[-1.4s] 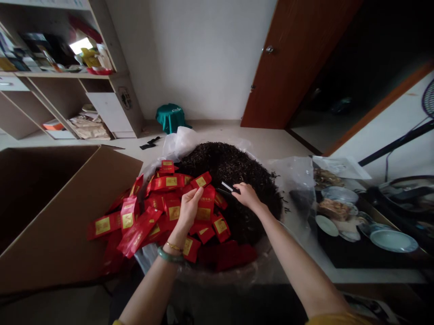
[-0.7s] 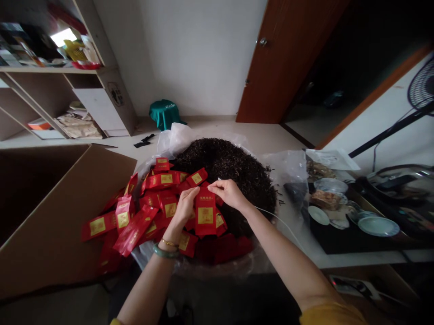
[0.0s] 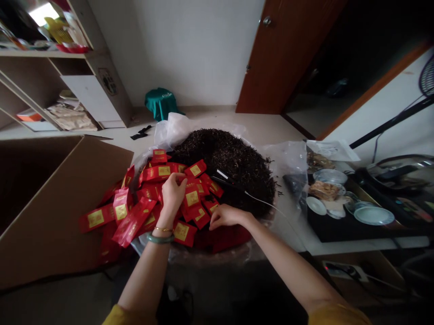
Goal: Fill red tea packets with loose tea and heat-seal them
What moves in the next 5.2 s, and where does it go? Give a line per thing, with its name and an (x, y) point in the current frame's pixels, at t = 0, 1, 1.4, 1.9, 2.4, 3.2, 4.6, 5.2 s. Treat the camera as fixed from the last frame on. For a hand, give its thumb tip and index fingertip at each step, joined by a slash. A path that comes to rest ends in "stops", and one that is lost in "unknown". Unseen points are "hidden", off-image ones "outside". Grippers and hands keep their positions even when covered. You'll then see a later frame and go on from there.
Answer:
left hand: (185, 179)/(183, 176) (198, 182)/(200, 178) (214, 195)/(213, 186) (207, 190)/(203, 194) (206, 190)/(203, 174) stops
right hand: (209, 231)/(210, 230) (208, 223)/(208, 225) (218, 185)/(216, 186) (211, 182)/(203, 178) (209, 183)/(210, 187) (208, 183)/(204, 182) (225, 222)/(220, 200) (227, 212)/(220, 200)

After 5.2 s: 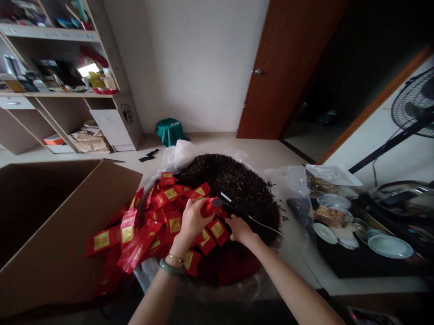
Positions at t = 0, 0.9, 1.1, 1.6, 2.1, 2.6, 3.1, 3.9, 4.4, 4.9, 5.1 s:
red tea packet with gold label: (210, 208) (208, 205) (204, 206) (203, 207) (198, 204) (197, 201) (195, 201) (198, 205) (199, 205) (197, 204) (195, 204)
red tea packet with gold label: (218, 231) (218, 231) (218, 231) (218, 231) (218, 231) (223, 241) (229, 239) stops
red tea packet with gold label: hidden hidden hidden hidden (220, 204) hidden hidden (221, 229) stops
left hand: (211, 213)/(210, 200) (211, 211)/(204, 196) (210, 210)/(202, 196) (210, 209)/(201, 195) (205, 205)/(197, 196) (203, 204)/(194, 193) (202, 204)/(193, 192) (205, 208)/(198, 194) (207, 208)/(200, 196) (205, 207)/(198, 195) (202, 206)/(196, 195)
right hand: (233, 237)/(225, 225) (217, 200)/(210, 192) (213, 200)/(204, 190) (207, 198)/(201, 200) (222, 205)/(223, 203) (199, 221)/(201, 222) (213, 214)/(210, 200) (215, 210)/(209, 208) (208, 198)/(201, 192) (217, 205)/(211, 206) (220, 216)/(215, 215)

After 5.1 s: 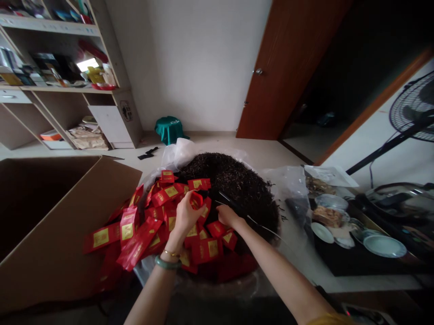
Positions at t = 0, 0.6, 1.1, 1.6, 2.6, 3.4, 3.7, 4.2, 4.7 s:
black handheld heat sealer: (231, 204) (239, 198) (241, 193) stops
red tea packet with gold label: (196, 202) (199, 204) (202, 204) (205, 205) (215, 212) (220, 221) (220, 220) stops
red tea packet with gold label: hidden hidden (213, 209) (222, 203) stops
left hand: (203, 204)/(197, 193) (206, 206)/(199, 194) (210, 207)/(203, 194) (212, 209)/(205, 195) (215, 213)/(211, 197) (216, 215)/(220, 206) (213, 219)/(216, 218) (217, 214)/(217, 202) (218, 211)/(216, 201)
right hand: (220, 214)/(215, 214) (216, 199)/(213, 188) (223, 207)/(221, 204) (221, 196)/(219, 194) (217, 214)/(214, 206) (225, 220)/(226, 221) (226, 218)/(226, 219) (224, 213)/(225, 214) (223, 213)/(226, 213)

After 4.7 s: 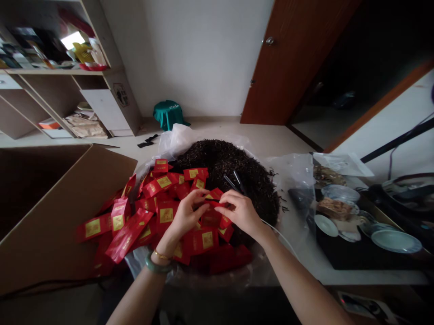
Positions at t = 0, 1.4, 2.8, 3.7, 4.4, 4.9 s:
left hand: (210, 205)/(209, 193) (213, 204)/(211, 205) (212, 203)/(208, 205) (221, 215)/(217, 205) (221, 219)/(213, 218) (225, 220)/(218, 217)
right hand: (215, 207)/(218, 207) (218, 199)/(216, 201) (218, 204)/(219, 193) (218, 205)/(215, 202) (217, 213)/(216, 213) (217, 210)/(220, 212)

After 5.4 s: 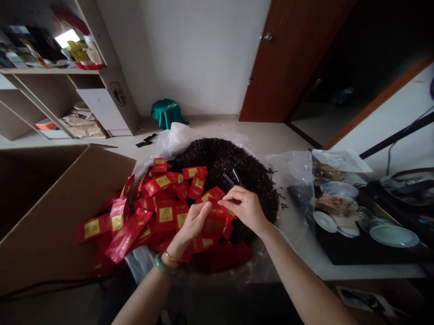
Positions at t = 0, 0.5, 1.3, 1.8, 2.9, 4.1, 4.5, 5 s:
black handheld heat sealer: (235, 181) (235, 181) (234, 183) (227, 187) (219, 201) (220, 203) (221, 201) (237, 188)
red tea packet with gold label: (216, 218) (212, 218) (211, 213) (206, 207) (210, 212) stops
right hand: (218, 200)/(221, 205) (214, 205)/(219, 211) (235, 189)/(238, 180) (225, 195)/(225, 181) (220, 210)/(216, 196) (221, 210)/(217, 199) (221, 208)/(217, 197) (237, 194)/(237, 184)

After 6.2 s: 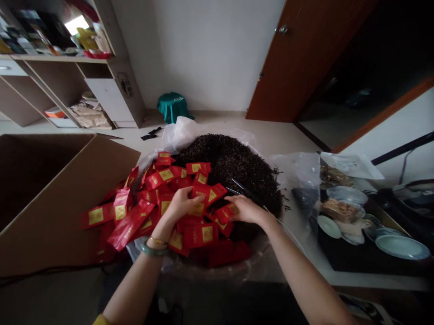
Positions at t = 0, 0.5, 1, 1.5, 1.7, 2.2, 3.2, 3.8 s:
red tea packet with gold label: (216, 193) (206, 194) (191, 190) (201, 197) (197, 198) hidden hidden hidden
bunch of red tea packets: hidden hidden (193, 205) (185, 211) (186, 211) (176, 210) (161, 222) (11, 218)
left hand: (205, 195)/(201, 196) (181, 190)/(178, 192) (184, 193)/(181, 191) (153, 224)/(130, 194) (159, 233)/(145, 192) (163, 232)/(154, 194) (144, 240)/(144, 213) outside
right hand: (228, 214)/(222, 198) (212, 193)/(214, 191) (199, 191)/(205, 186) (204, 193)/(211, 188) (205, 191)/(206, 193) (171, 209)/(176, 204) (154, 212)/(161, 204) outside/(4, 196)

